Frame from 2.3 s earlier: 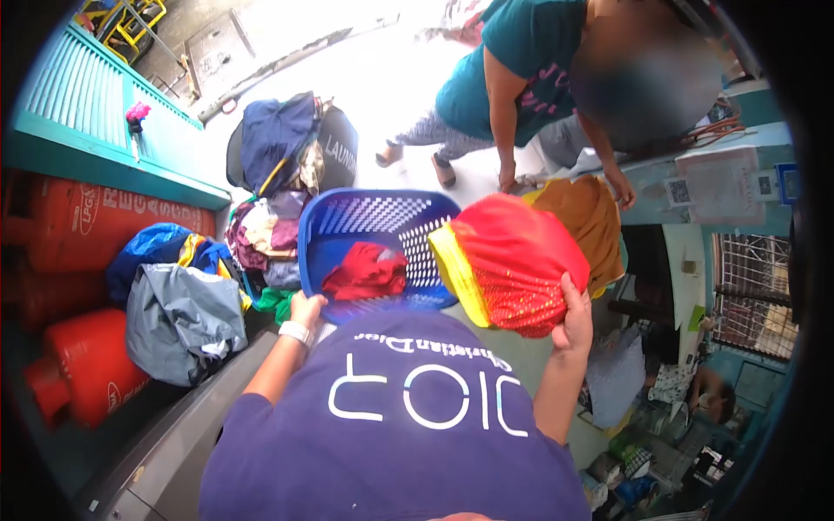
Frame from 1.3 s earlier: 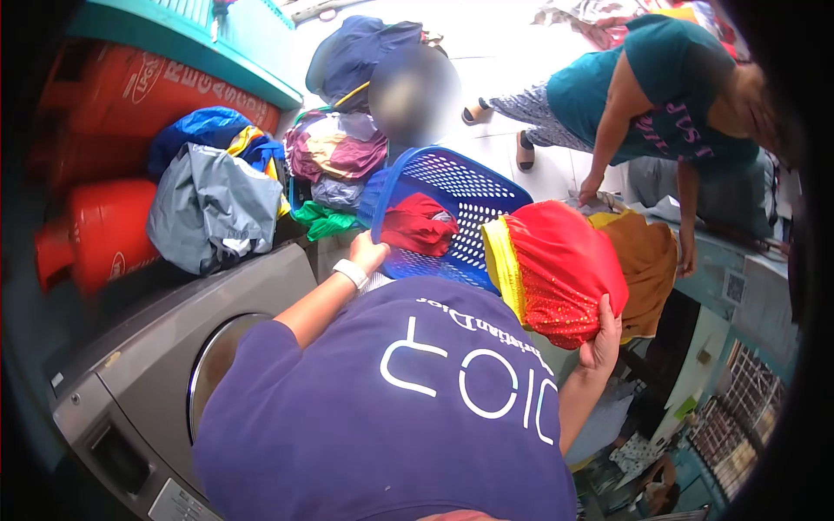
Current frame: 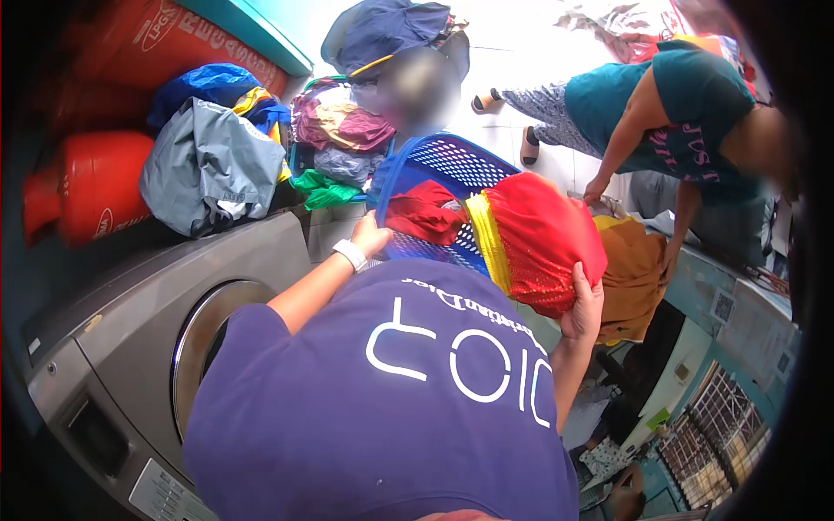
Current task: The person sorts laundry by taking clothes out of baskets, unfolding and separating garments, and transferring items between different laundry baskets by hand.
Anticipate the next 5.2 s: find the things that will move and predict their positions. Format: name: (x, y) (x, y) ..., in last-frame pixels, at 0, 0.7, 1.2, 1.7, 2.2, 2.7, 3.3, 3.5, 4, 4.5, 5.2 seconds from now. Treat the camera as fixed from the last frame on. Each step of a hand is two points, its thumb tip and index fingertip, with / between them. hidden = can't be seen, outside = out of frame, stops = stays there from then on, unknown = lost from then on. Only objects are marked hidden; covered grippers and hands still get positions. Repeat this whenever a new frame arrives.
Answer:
blue plastic laundry basket: (440, 202) (456, 200) (462, 208) (461, 234) (467, 231) (465, 223) (454, 221) (459, 218) (457, 209) (463, 208) (461, 167)
red garment with yellow trim: (537, 245) (460, 212) (460, 212) (460, 212) (460, 212) (460, 212) (460, 212) (460, 212) (459, 197) (475, 185) (507, 197)
light grey-blue garment: (347, 165) (347, 165) (347, 165) (337, 159) (272, 154) (276, 105) (356, 113) stops
left hand: (389, 233)/(386, 216) (366, 206)/(369, 200) (341, 142)/(347, 157) (328, 171)/(326, 170) (244, 177)/(245, 171) (264, 133)/(262, 133) (372, 213)/(372, 200) (368, 227)/(371, 210) (367, 243)/(370, 227) (364, 232)/(368, 212) (360, 186)/(364, 177)
right hand: (580, 264)/(582, 251) (532, 268)/(548, 266) (502, 292)/(504, 277) (502, 304)/(503, 295) (507, 293)/(508, 287) (508, 284)/(508, 281) (521, 280)/(521, 272) (530, 271)/(531, 259) (477, 220)/(490, 198) (460, 182)/(460, 175) (447, 196)/(444, 199)

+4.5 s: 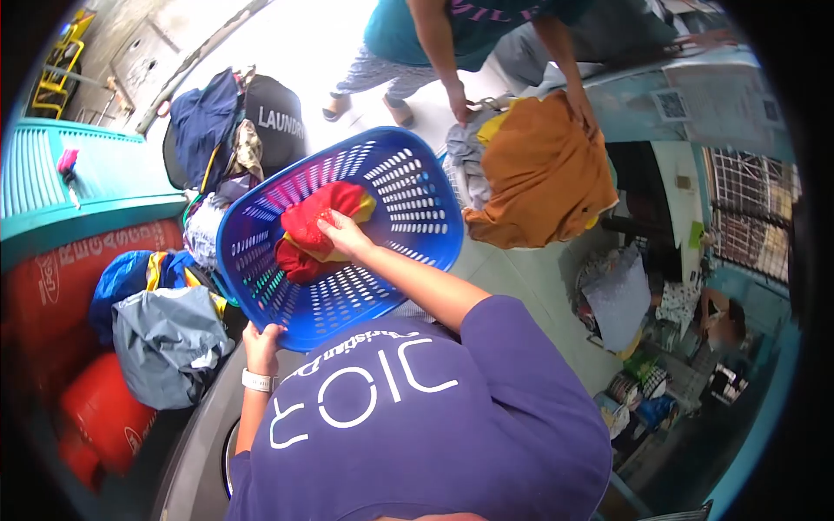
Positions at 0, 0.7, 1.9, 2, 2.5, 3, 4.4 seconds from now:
blue plastic laundry basket: (339, 237) (307, 208) (253, 198) (255, 195) (258, 195) (283, 211) (443, 211)
red garment with yellow trim: (326, 215) (303, 238) (186, 259) (189, 258) (195, 265) (213, 282) (464, 233)
left hand: (275, 326)/(269, 306) (246, 293)/(245, 283) (222, 286)/(222, 277) (222, 286)/(222, 276) (226, 288)/(224, 278) (246, 299)/(243, 289) (369, 268)/(370, 257)
right hand: (318, 220)/(317, 211) (263, 280)/(271, 278) (225, 312)/(233, 307) (228, 311)/(237, 306) (236, 316)/(245, 311) (249, 317)/(261, 312) (485, 253)/(490, 253)

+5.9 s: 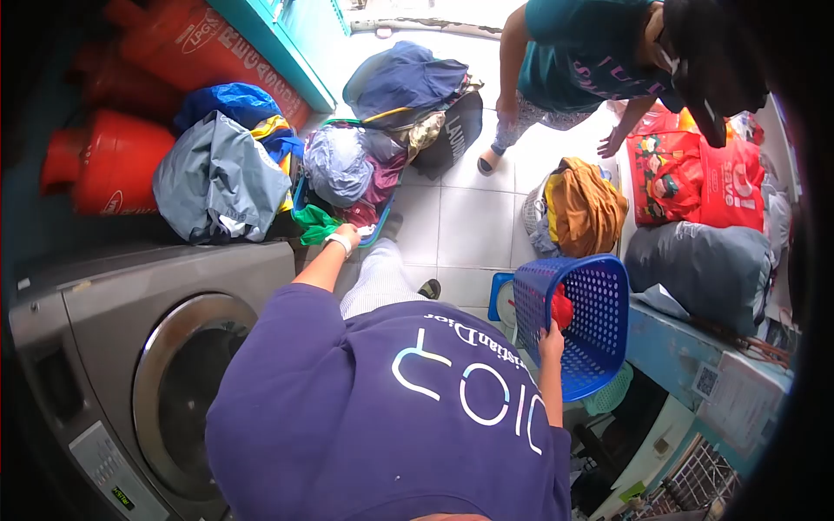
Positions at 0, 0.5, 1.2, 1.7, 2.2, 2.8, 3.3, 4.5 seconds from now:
blue plastic laundry basket: (573, 323) (571, 304) (574, 297) stops
navy garment with yellow trim: (404, 82) (405, 82) (437, 89) (490, 218) (428, 170) (466, 176) (498, 181) (570, 307)
teal patterned garment: hidden hidden (378, 53) (415, 70) (463, 109) (482, 160) (517, 184) (665, 319)
beige patterned cloth: (424, 130) (424, 130) (424, 130) (424, 130) (424, 130) (466, 123) (476, 73) (484, 100)
left hand: (357, 234)/(357, 230) (375, 126)/(376, 112) (440, 130)/(445, 124) (417, 108)/(410, 96) (462, 185)/(462, 184) (431, 132)/(435, 132) (441, 78)/(451, 70) (494, 149)/(504, 134)
right hand: (542, 330)/(552, 318) (498, 236)/(510, 217) (475, 152)/(465, 159) (500, 214)/(515, 207) (466, 191)/(466, 198) (485, 223)/(485, 227) (505, 249)/(513, 250) (694, 401)/(681, 410)

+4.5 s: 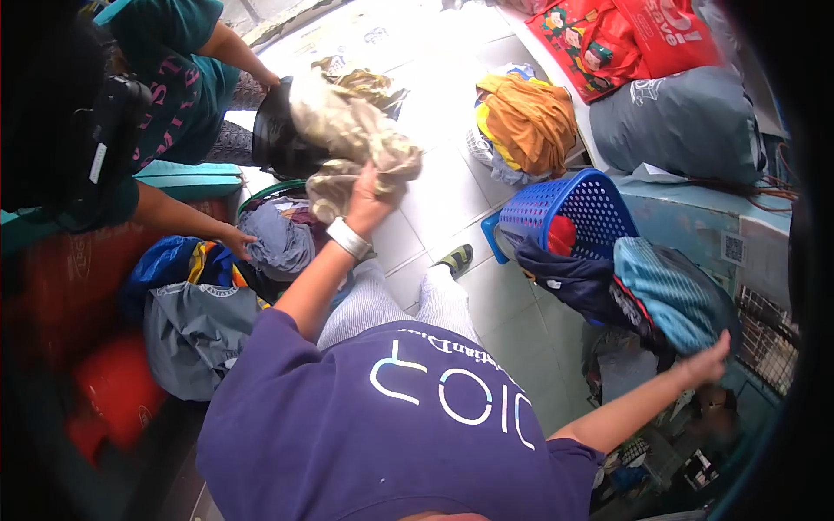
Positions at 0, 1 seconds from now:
beige patterned cloth: (354, 137) (497, 281)
left hand: (402, 183)/(401, 158) (510, 308)/(537, 254)
right hand: (727, 329)/(717, 332) (571, 305)/(585, 283)

